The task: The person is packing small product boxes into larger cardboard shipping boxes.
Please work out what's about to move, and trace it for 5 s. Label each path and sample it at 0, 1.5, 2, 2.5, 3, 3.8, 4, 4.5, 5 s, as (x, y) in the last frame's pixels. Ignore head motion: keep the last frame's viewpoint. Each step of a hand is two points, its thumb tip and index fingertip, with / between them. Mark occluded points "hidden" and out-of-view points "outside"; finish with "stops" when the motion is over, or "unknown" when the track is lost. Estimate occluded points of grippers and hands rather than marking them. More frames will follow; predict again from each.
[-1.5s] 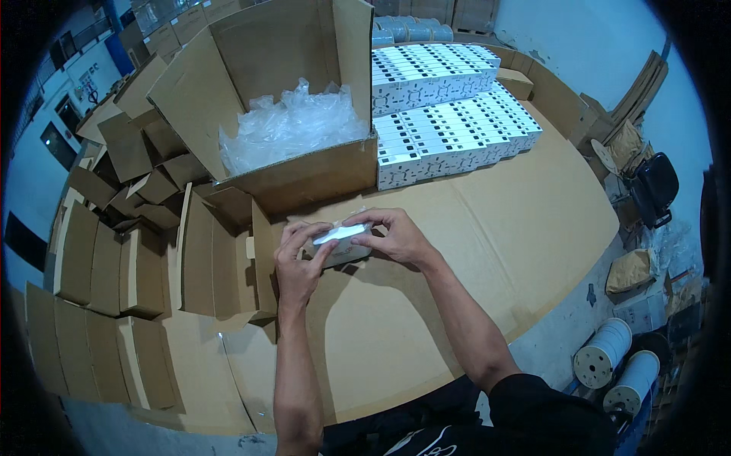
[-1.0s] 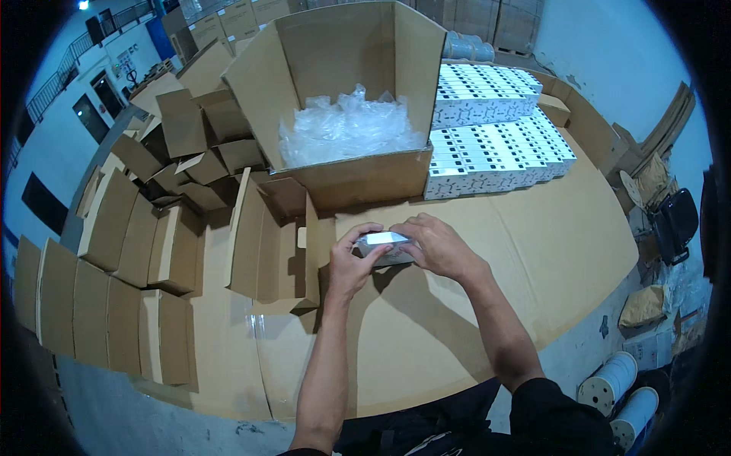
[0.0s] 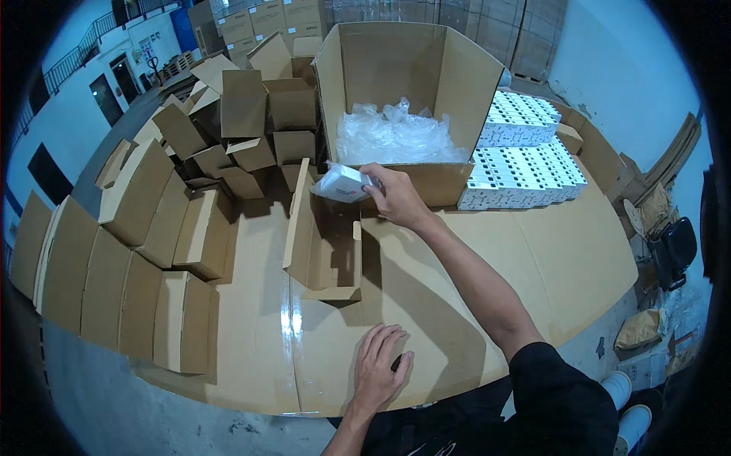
small white box in clear plastic bag: (344, 185) (335, 204) stops
small white box with red logo: hidden hidden hidden hidden hidden (563, 129) (575, 134) (526, 178) (429, 224)
left hand: (409, 355)/(403, 335) (411, 356)/(406, 337) (428, 297)/(426, 273) (419, 260)/(418, 241) (429, 256)/(425, 241) (427, 259)/(426, 242) (426, 259)/(425, 240) (425, 243)/(419, 229) (405, 227)/(407, 224)
right hand: (367, 187)/(365, 171) (354, 203)/(349, 195) (417, 211)/(408, 192) (554, 155)/(553, 142) (556, 128)/(553, 112) (565, 135)/(566, 127) (575, 140)/(577, 131) (524, 189)/(525, 174) (442, 240)/(443, 226)

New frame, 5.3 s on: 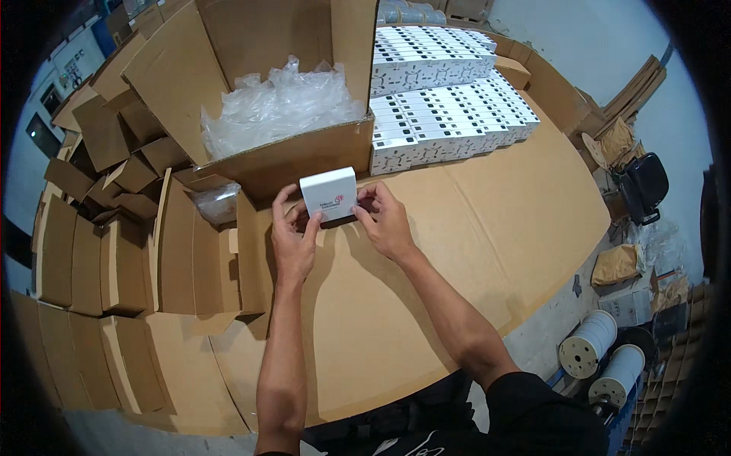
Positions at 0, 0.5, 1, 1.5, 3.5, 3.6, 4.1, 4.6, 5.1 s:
clear plastic bag: hidden hidden hidden (308, 77) (339, 252) (342, 249) (338, 259) (326, 257) (344, 268)
left hand: (318, 212)/(302, 192) (316, 223)/(303, 203) (298, 170)/(290, 161) (306, 83)/(309, 74) (312, 239)/(314, 242) (313, 240)/(315, 243) (302, 237)/(308, 238) (278, 237)/(288, 244) (300, 239)/(306, 243)
right hand: (356, 209)/(360, 199) (356, 212)/(358, 191) (378, 207)/(372, 187) (379, 213)/(374, 198) (364, 211)/(361, 211) (368, 210)/(366, 206) (355, 217)/(347, 220) (345, 237)/(348, 247) (369, 215)/(361, 215)

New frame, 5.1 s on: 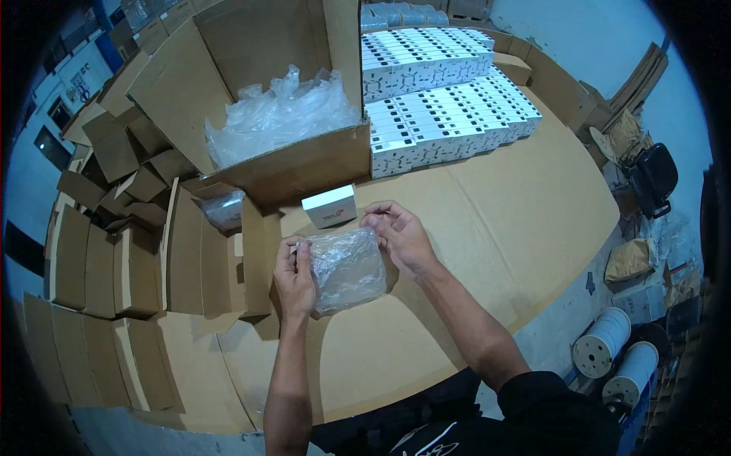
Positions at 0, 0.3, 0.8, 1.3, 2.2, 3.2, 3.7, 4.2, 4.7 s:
clear plastic bag: (346, 270) (350, 251) (326, 235) (345, 269) (329, 261) (338, 261) (338, 260) (341, 263) (345, 262)
left hand: (303, 243)/(309, 246) (296, 248)/(299, 244) (311, 250)/(317, 253) (312, 243)/(312, 242) (294, 245)/(305, 244) (348, 268)/(334, 253) (345, 264)/(331, 251) (352, 272)/(336, 251) (356, 280)/(337, 256)
right hand: (369, 217)/(362, 217) (362, 228)/(354, 230) (370, 215)/(366, 206) (355, 235)/(352, 240) (349, 240)/(353, 247) (345, 236)/(345, 229) (347, 233)/(342, 224) (335, 250)/(331, 241) (321, 248)/(329, 240)

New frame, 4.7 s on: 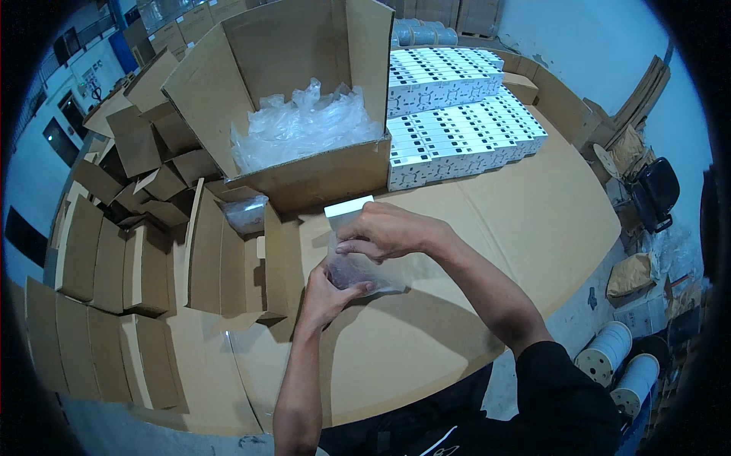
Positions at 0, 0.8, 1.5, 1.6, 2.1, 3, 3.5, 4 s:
small white box with red logo: (347, 212) (347, 212) (363, 184) (363, 183) (358, 219) (345, 228) (354, 246) (348, 235)
clear plastic bag: (363, 268) (350, 252) (352, 256) (352, 256) (349, 257) (347, 242) (348, 242) (347, 232)
left hand: (373, 286)/(354, 263) (361, 278)/(344, 259) (360, 284)/(346, 261) (360, 284)/(347, 260) (355, 280)/(339, 256) (339, 234)/(332, 226) (320, 229)/(330, 226) (339, 233)/(333, 222)
right hand: (343, 253)/(350, 247) (380, 212)/(373, 189) (388, 197)/(398, 185) (389, 197)/(398, 187) (383, 210)/(388, 200) (359, 227)/(356, 220) (366, 214)/(354, 212) (364, 221)/(355, 209)

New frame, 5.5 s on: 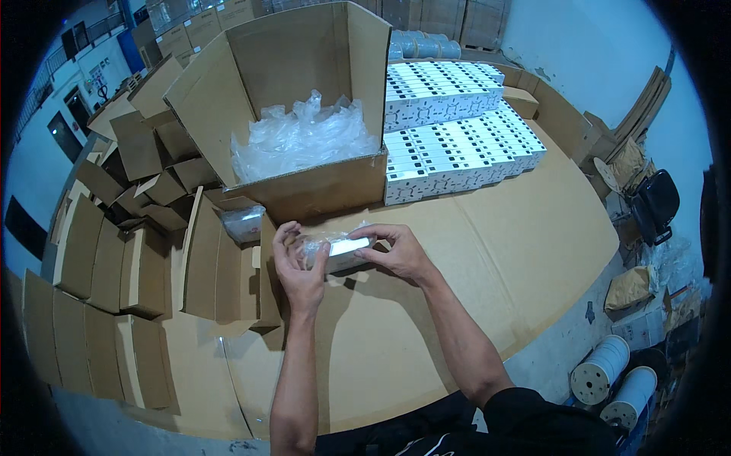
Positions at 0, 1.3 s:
left hand: (325, 241)/(303, 227) (342, 262)/(322, 240)

